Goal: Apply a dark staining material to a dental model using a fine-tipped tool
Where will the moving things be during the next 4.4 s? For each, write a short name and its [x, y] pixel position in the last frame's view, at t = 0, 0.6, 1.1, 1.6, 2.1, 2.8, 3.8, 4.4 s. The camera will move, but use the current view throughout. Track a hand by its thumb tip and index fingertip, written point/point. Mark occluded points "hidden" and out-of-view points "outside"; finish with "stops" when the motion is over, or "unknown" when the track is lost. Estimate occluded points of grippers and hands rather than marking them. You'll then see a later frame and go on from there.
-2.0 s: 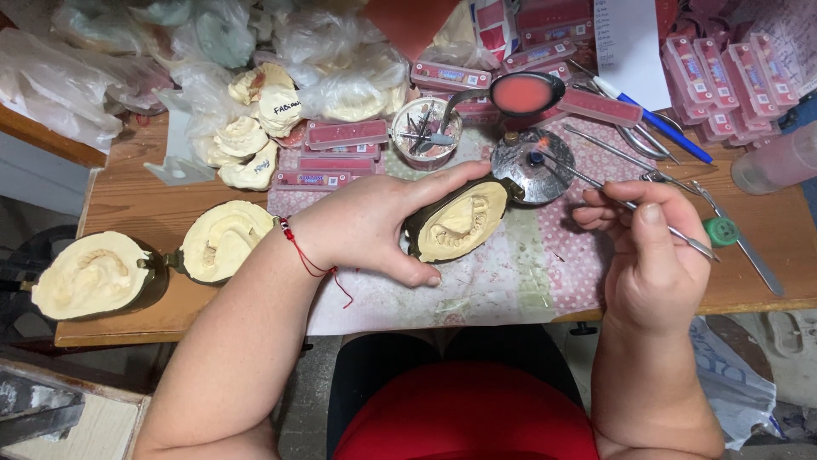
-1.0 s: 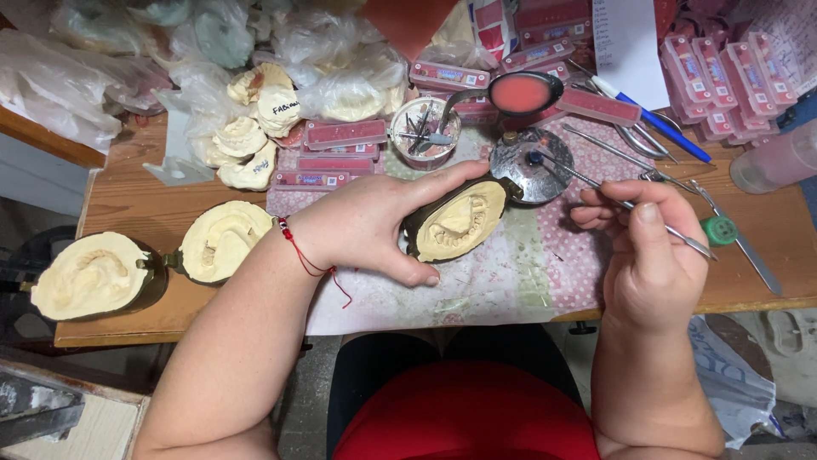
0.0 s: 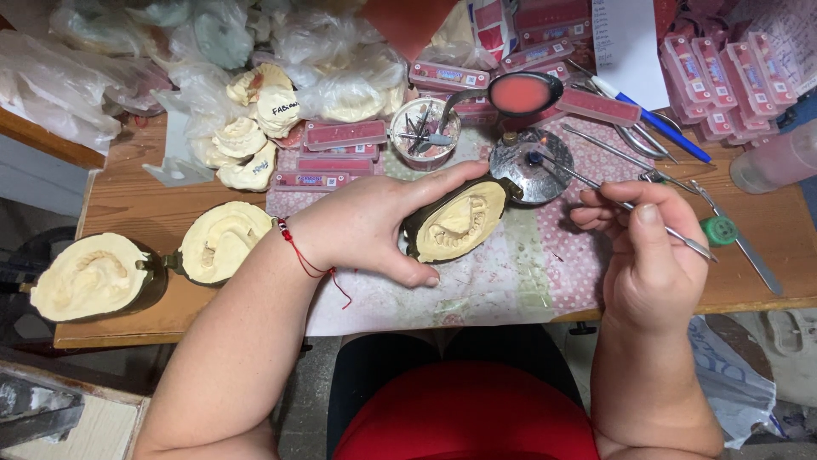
thin double-ended metal wax carving tool: [628, 206] [628, 206] [626, 205] [626, 206] [627, 206] [629, 206] [667, 243] [558, 272]
right hand: [641, 207]/[614, 191] [641, 206]/[614, 193] [639, 206]/[614, 194] [641, 206]/[614, 193] [641, 208]/[616, 193] [640, 205]/[614, 192] [680, 235]/[657, 212] [577, 275]/[553, 268]

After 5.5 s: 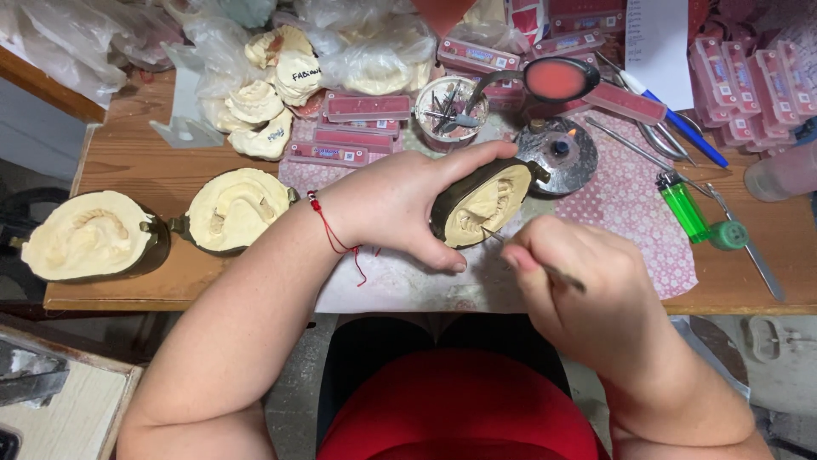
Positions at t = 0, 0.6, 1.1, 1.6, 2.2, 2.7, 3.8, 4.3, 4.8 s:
thin double-ended metal wax carving tool: [534, 258] [547, 256] [547, 241] [573, 230] [578, 257] [588, 258] [600, 249] [681, 238] [656, 194]
left hand: [453, 267]/[515, 150] [454, 268]/[512, 149] [453, 269]/[515, 152] [451, 266]/[512, 150] [444, 269]/[513, 158] [435, 269]/[514, 163] [435, 267]/[502, 149] [436, 271]/[503, 153] [437, 279]/[509, 143]
right hand: [515, 250]/[535, 269] [519, 248]/[504, 244] [528, 238]/[511, 233] [557, 221]/[531, 224] [575, 253]/[531, 245] [586, 256]/[546, 248] [595, 235]/[569, 238] [681, 222]/[640, 217] [684, 197]/[646, 178]

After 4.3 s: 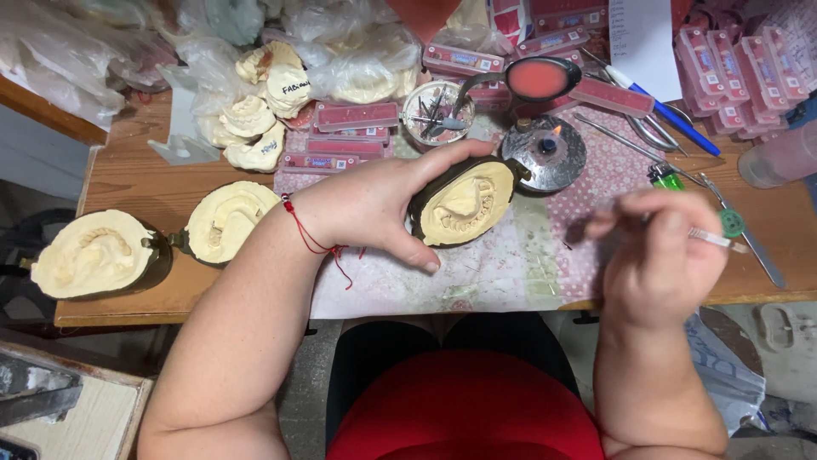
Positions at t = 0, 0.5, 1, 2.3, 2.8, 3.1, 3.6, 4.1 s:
thin double-ended metal wax carving tool: [670, 227] [645, 186] stops
right hand: [669, 212]/[630, 209] [672, 187]/[635, 170] [671, 192]/[632, 173] stops

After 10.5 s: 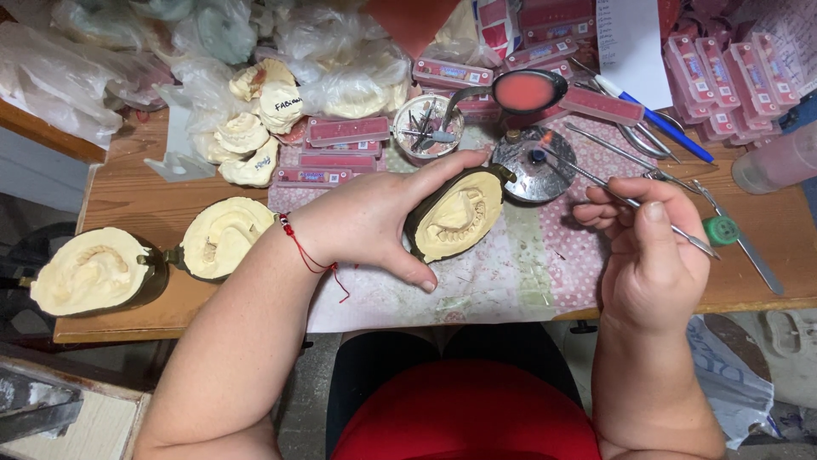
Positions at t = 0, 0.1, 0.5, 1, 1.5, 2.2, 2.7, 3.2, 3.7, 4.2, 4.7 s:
thin double-ended metal wax carving tool: [629, 201] [630, 201] [629, 201] [630, 200] [629, 200] [568, 273] [565, 266] [560, 266] [528, 231] [534, 245] [529, 238]
right hand: [648, 204]/[621, 188] [648, 205]/[619, 187] [647, 206]/[621, 189] [647, 204]/[621, 188] [648, 205]/[619, 187] [592, 277]/[565, 268] [583, 268]/[561, 263] [565, 256]/[543, 263] [510, 216]/[507, 244] [510, 231]/[493, 240] [512, 233]/[490, 233]

